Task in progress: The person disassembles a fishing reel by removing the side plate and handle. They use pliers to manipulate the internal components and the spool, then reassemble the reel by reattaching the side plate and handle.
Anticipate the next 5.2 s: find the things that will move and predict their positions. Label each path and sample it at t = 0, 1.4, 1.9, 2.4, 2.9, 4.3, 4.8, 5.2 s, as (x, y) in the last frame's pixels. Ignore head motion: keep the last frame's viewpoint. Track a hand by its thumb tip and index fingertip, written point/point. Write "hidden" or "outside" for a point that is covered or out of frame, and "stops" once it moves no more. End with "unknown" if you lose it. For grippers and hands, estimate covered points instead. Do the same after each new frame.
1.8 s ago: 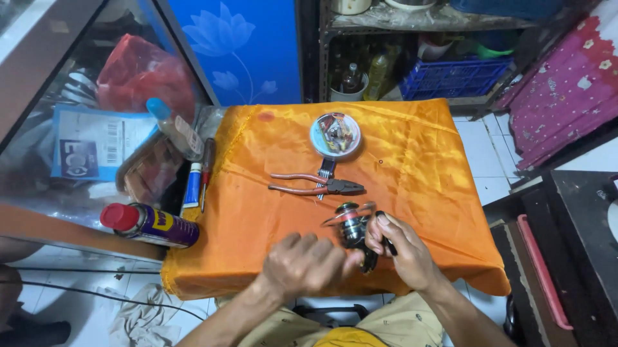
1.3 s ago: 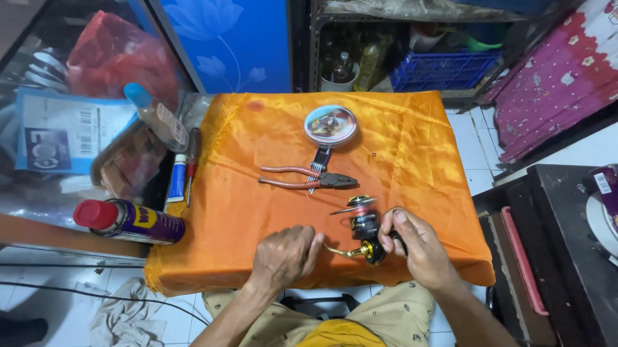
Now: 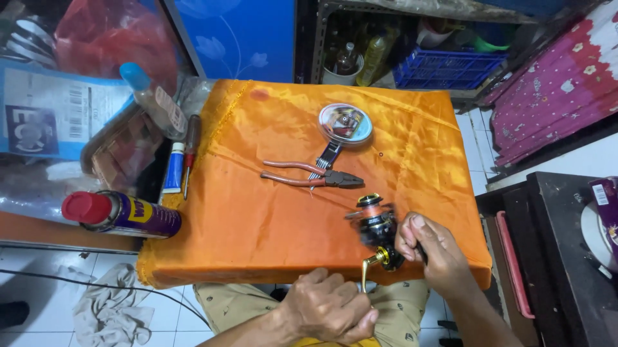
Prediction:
black and gold fishing reel: (377, 229) (383, 228) (382, 227) (380, 232) (395, 234) (394, 256) (376, 234) (351, 217)
red-handled pliers: (320, 177) (320, 177) (320, 177) (320, 177) (337, 179) stops
left hand: (375, 309)/(351, 309) (342, 220)/(320, 234) (345, 272)/(329, 280) (372, 269)/(346, 276) (334, 226)/(333, 192) (364, 283)/(361, 271) (327, 248)/(326, 251) (299, 234)/(340, 217)
right hand: (416, 217)/(411, 247) (419, 218)/(412, 247) (422, 216)/(417, 246) (415, 223)/(412, 251) (432, 231)/(432, 262) (430, 263)/(428, 297) (417, 260)/(404, 283) (391, 261)/(374, 273)

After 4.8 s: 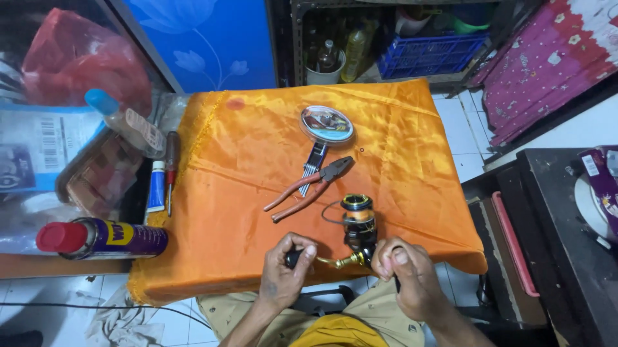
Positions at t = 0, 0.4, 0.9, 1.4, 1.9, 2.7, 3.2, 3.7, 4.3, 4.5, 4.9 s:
black and gold fishing reel: (359, 228) (331, 214) (315, 226) (306, 233) (300, 223) (292, 212) (294, 211) stops
left hand: (314, 247)/(314, 251) (282, 236)/(324, 215) (289, 229)/(318, 217) (277, 237)/(320, 235) (275, 223)/(297, 221) (263, 208)/(306, 219) (268, 208)/(299, 205) (269, 205)/(298, 188) (268, 206)/(294, 189) (297, 220)/(281, 197) (300, 229)/(269, 204)
right hand: (397, 251)/(389, 275) (368, 255)/(356, 268) (360, 278)/(331, 254) (341, 177)/(373, 191) (363, 145)/(363, 173) (321, 144)/(342, 158) (316, 153)/(334, 161) (313, 161)/(322, 163) (307, 172)/(295, 164) (307, 177)/(294, 170) (307, 180)/(292, 174)

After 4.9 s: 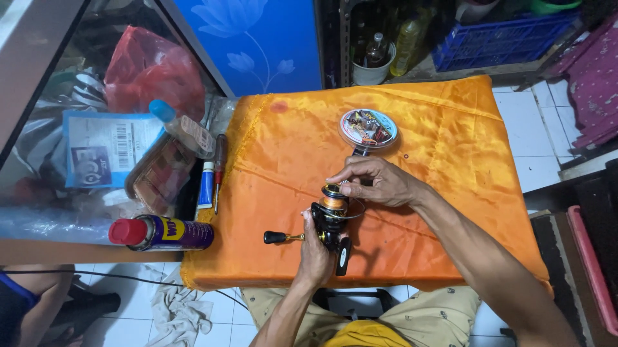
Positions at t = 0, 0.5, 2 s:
left hand: (336, 235)/(306, 209) (331, 230)/(317, 202) (311, 215)/(349, 226)

